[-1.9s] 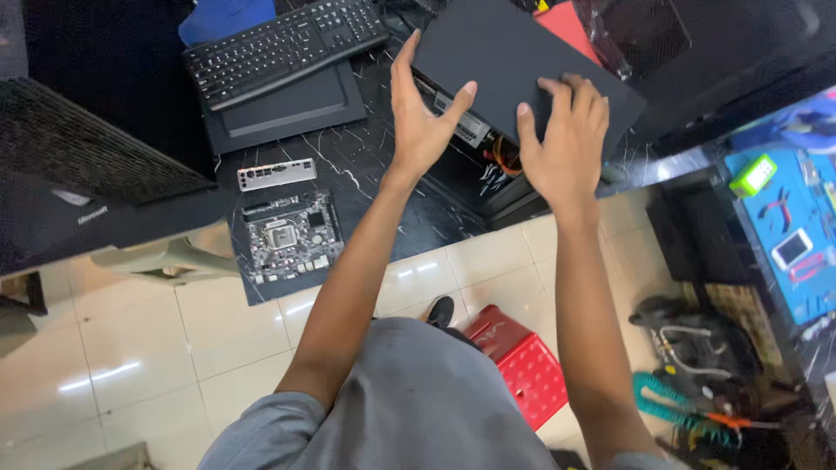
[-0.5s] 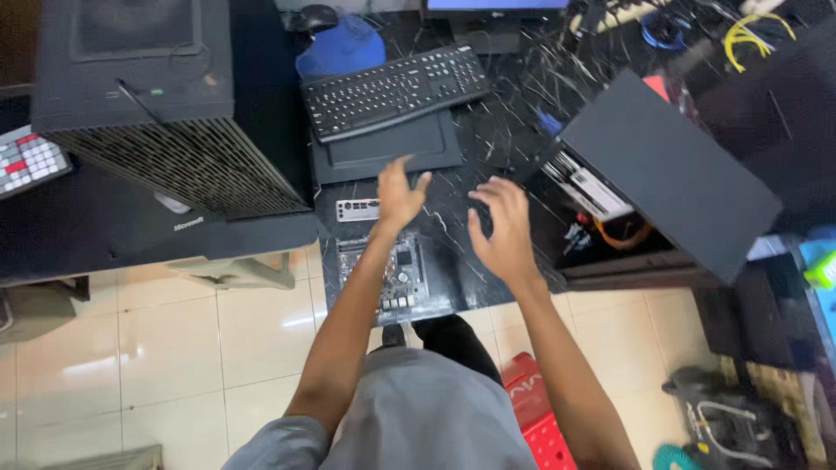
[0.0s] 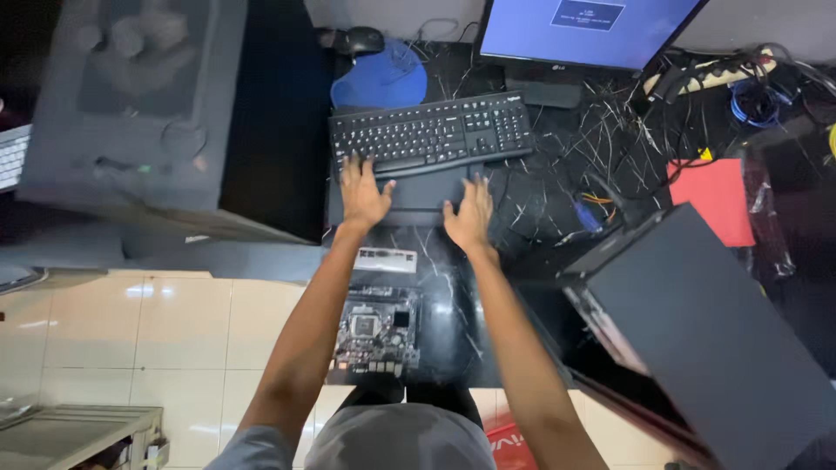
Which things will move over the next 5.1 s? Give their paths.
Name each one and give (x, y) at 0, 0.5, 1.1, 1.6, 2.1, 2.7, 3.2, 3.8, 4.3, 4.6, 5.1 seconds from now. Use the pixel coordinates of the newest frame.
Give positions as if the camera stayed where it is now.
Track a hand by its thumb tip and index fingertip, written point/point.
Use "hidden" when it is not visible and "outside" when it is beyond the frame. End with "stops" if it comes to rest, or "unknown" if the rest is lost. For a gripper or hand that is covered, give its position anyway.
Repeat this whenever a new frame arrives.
left hand: (396, 185)/(372, 157) (392, 134)/(369, 112) (394, 141)/(375, 115) (397, 148)/(375, 119) (400, 144)/(376, 115) (398, 148)/(374, 120) stops
right hand: (445, 205)/(462, 180) (450, 148)/(469, 124) (461, 157)/(478, 140) stops

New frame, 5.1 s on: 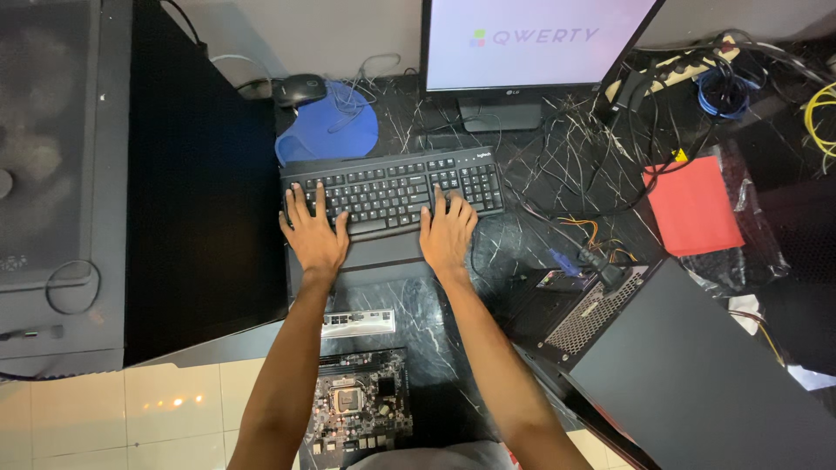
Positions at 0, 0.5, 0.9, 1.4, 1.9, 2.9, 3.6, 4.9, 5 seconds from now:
left hand: (350, 211)/(321, 185) (350, 211)/(321, 185) (351, 213)/(320, 186) (351, 261)/(319, 236) (346, 301)/(321, 271) (356, 257)/(318, 185) (354, 257)/(314, 191) stops
right hand: (424, 210)/(438, 189) (424, 209)/(438, 193) (423, 212)/(437, 192) (422, 270)/(439, 247) (416, 294)/(433, 269) (408, 219)/(428, 195) stops

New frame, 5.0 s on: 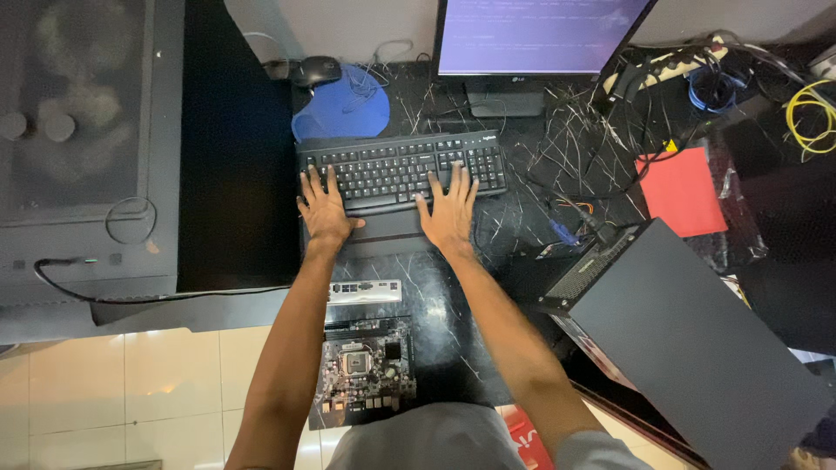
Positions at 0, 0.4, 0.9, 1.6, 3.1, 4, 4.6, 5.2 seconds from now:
black open-sided computer case: (679, 346) (679, 346) (679, 346) (679, 346) (679, 346) (688, 354) (696, 348) (697, 349)
left hand: (365, 229)/(330, 168) (366, 230)/(330, 169) (365, 230)/(330, 171) (365, 230)/(331, 173) (525, 250)/(531, 244) (562, 232)/(575, 232) (561, 231)/(579, 232) (568, 232)/(589, 233)
right hand: (415, 196)/(430, 174) (416, 206)/(433, 179) (420, 213)/(439, 190) (407, 202)/(431, 174) (473, 283)/(488, 250) (627, 240)/(608, 212) (626, 234)/(605, 214) (621, 230)/(599, 213)

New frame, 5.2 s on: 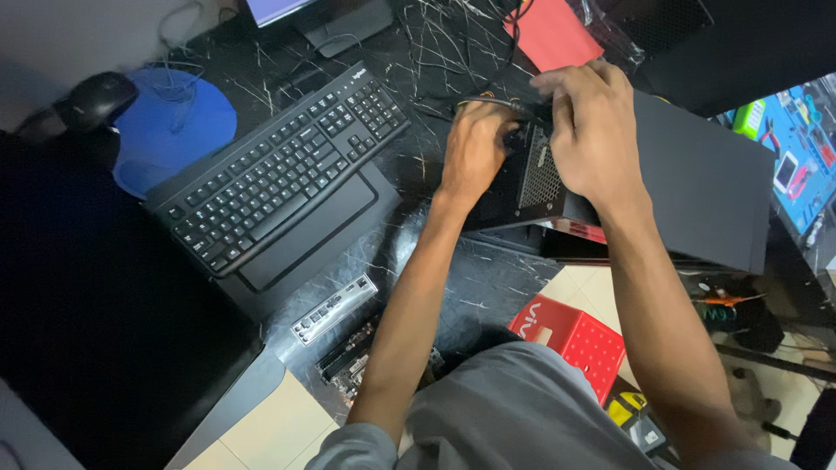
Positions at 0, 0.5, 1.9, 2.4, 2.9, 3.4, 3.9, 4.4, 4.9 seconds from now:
black open-sided computer case: (645, 170) (643, 188) stops
left hand: (506, 130)/(527, 120) (462, 148)/(464, 130) (292, 240)/(218, 223) (293, 240)/(218, 224) (293, 239)/(218, 224) (293, 240)/(218, 224) (294, 240)/(218, 224) (293, 240)/(220, 224) (304, 250)/(238, 236)
right hand: (567, 100)/(535, 94) (496, 123)/(487, 104) (331, 189)/(332, 151) (338, 187)/(351, 153) (336, 187)/(339, 147) (331, 182)/(331, 145) (334, 184)/(337, 143) (345, 186)/(352, 148) (377, 226)/(382, 190)

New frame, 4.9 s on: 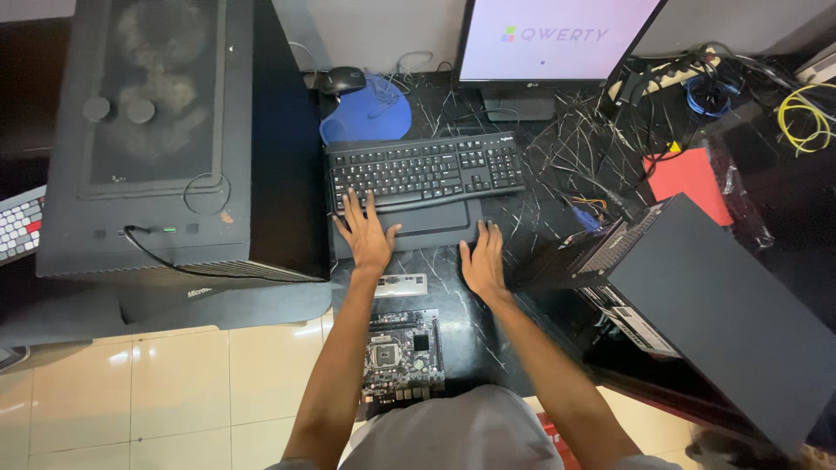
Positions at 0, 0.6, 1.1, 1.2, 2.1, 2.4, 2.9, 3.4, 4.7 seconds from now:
black open-sided computer case: (708, 320) (708, 320) (708, 320) (708, 320) (708, 320) (708, 320) (708, 320) (708, 320) (710, 281)
left hand: (402, 228)/(371, 192) (405, 230)/(370, 193) (407, 231)/(372, 191) (406, 231)/(375, 195) (545, 425)/(549, 379) (569, 454)/(586, 412) (546, 391)/(537, 362) (622, 360)/(572, 313) (671, 312)/(627, 287)
right hand: (461, 244)/(480, 220) (462, 244)/(481, 221) (461, 243)/(481, 220) (465, 248)/(484, 224) (549, 361)/(504, 353) (595, 401)/(533, 370) (636, 452)/(629, 428) outside (835, 277)/outside

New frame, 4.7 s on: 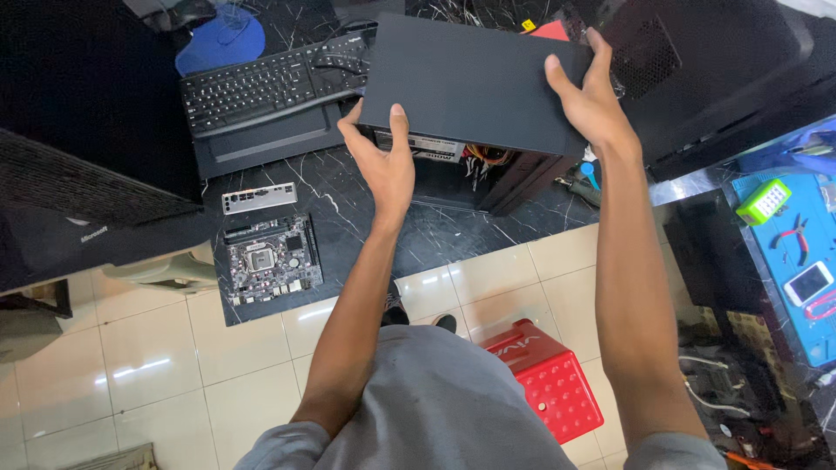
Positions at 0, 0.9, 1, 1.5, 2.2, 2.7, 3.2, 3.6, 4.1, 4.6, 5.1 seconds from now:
right hand: (555, 64)/(592, 37) (549, 69)/(583, 40) stops

